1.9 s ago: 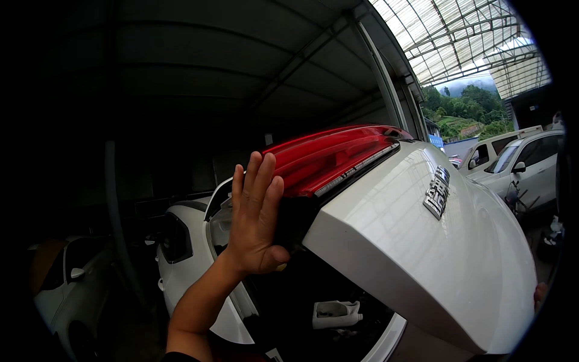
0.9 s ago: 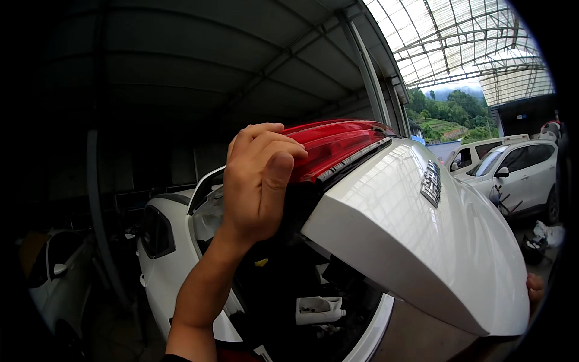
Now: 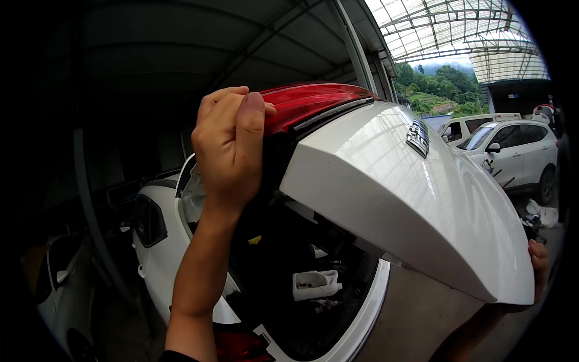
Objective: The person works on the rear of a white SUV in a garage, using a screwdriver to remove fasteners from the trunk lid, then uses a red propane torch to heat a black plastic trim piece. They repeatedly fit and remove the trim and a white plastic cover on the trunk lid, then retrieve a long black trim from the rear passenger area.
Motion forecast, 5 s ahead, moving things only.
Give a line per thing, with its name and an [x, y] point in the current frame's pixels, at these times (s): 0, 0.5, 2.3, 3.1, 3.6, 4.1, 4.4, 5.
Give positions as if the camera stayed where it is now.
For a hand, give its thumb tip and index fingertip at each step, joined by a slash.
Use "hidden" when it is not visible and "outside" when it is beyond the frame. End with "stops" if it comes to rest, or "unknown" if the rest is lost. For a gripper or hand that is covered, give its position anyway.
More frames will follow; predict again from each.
white SUV tailgate: [394, 181] [398, 177] [372, 153] [457, 141] [463, 140] stops
black plastic trim cover: hidden hidden hidden [339, 270] [339, 270] [340, 270] [334, 273] [410, 237]
left hand: [260, 99]/[276, 107] [261, 96]/[253, 69] [224, 60]/[238, 51] unknown

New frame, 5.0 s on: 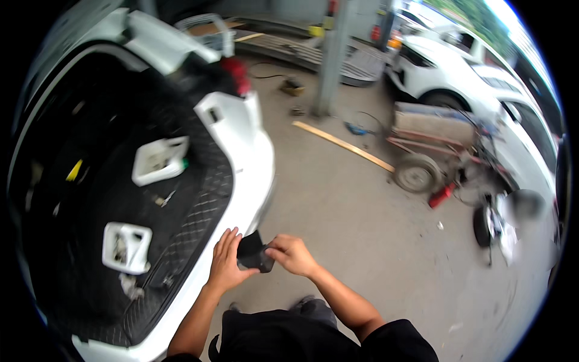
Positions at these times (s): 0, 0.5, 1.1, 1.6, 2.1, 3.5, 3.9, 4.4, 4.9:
black plastic trim cover: [254, 253] [418, 221] [440, 170] [462, 204] [463, 190] [476, 164] [484, 156] [497, 154] [499, 154]
long red-handled screwdriver: hidden [450, 179] [450, 179] [448, 179] [465, 174] [489, 165] [504, 148] [512, 140] [513, 142]
left hand: [255, 272]/[240, 238] [409, 244]/[409, 210] [441, 183]/[434, 161] [465, 211]/[452, 207] [466, 199]/[454, 190] [476, 174]/[468, 158] [481, 168]/[482, 146] [493, 167]/[495, 146] unknown
right hand: [267, 251]/[270, 249] [416, 221]/[415, 222] [462, 200]/[461, 204] [444, 185]/[445, 183] [462, 181]/[463, 179] [494, 167]/[491, 170] [513, 149]/[510, 148] [524, 138]/[517, 137] [525, 139]/[519, 138]

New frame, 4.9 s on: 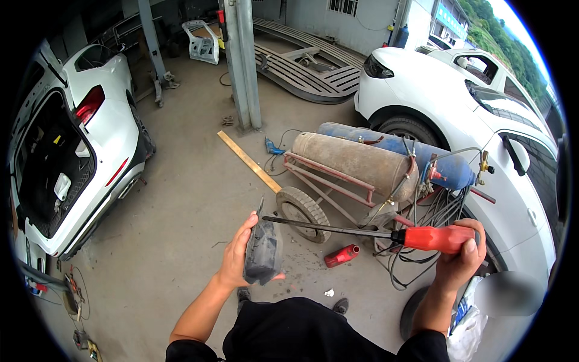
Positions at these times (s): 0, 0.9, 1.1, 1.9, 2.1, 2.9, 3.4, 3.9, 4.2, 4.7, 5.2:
black plastic trim cover: [260, 241] [262, 247] [262, 248] hidden hidden [265, 245] [268, 244] [270, 244] [239, 234] [210, 257] [199, 289]
long red-handled screwdriver: [389, 235] [398, 256] [396, 255] [409, 270] [408, 272] [407, 273] [410, 274] [402, 275] [398, 251] [381, 248] hidden
right hand: [473, 240]/[456, 225] [489, 258]/[475, 239] [487, 257]/[473, 238] [499, 266]/[485, 250] [498, 268]/[485, 251] [498, 272]/[487, 252] [499, 272]/[486, 253] [492, 273]/[476, 257] [448, 256]/[444, 251] [378, 253]/[383, 252] [338, 270]/[343, 267]

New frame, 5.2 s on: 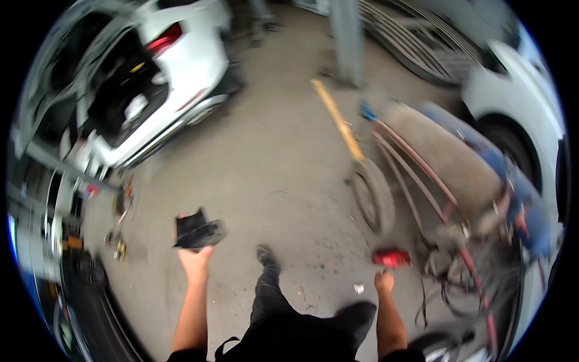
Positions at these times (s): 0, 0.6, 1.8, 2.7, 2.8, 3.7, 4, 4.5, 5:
black plastic trim cover: [197, 232] [100, 187] [100, 76] [131, 25] [132, 24] [138, 37] [141, 38] [145, 36] [149, 30]
left hand: [212, 246]/[185, 218] [103, 192]/[100, 181] [103, 78]/[96, 80] [138, 21]/[120, 31] [138, 21]/[121, 30] [145, 36]/[129, 46] [149, 37]/[134, 46] [150, 35]/[144, 43] [143, 36]/[152, 40]
right hand: [376, 273]/[383, 271] [251, 182]/[253, 183] [139, 54]/[140, 53] [143, 18]/[133, 26] [143, 16]/[133, 24] [146, 34]/[144, 39] [149, 33]/[146, 37] [154, 26]/[145, 36] [157, 20]/[143, 30]

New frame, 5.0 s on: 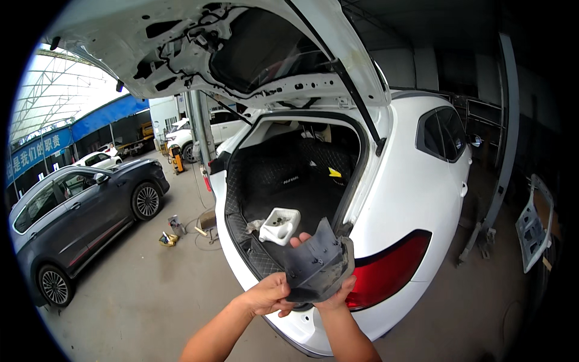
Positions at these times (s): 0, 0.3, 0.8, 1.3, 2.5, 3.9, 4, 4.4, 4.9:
white SUV tailgate: [231, 52] [231, 52] [228, 25] [223, 25] [176, 184] [192, 194] [194, 193] [187, 192] [181, 182]
black plastic trim cover: [318, 264] [366, 199] outside outside [230, 150] [238, 198] [238, 195] [237, 191] [209, 178]
left hand: [281, 282]/[302, 291] [207, 165]/[205, 154] unknown
right hand: [354, 278]/[318, 232] [364, 238]/[381, 163] [319, 22]/outside outside [244, 176]/[212, 161] [245, 227]/[215, 218] [246, 223]/[214, 216] [243, 209]/[210, 207] [228, 224]/[184, 168]

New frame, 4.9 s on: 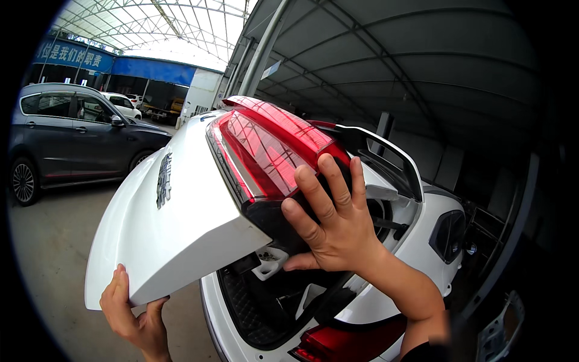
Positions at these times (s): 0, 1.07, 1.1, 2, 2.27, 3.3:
white SUV tailgate: [213, 186] [206, 159] [205, 160] [288, 73] [316, 74] [322, 52]
black plastic trim cover: [294, 217] [299, 156] [300, 153] [350, 64] [364, 54] [376, 32]
left hand: [162, 294]/[120, 272] [133, 241]/[102, 210] [134, 241]/[100, 209] [347, 41]/[325, 14] [357, 24]/outside [374, 5]/outside
right hand: [285, 264]/[279, 197] [319, 86]/[326, 94] [322, 83]/[328, 92] [397, 6]/[384, 19] unknown

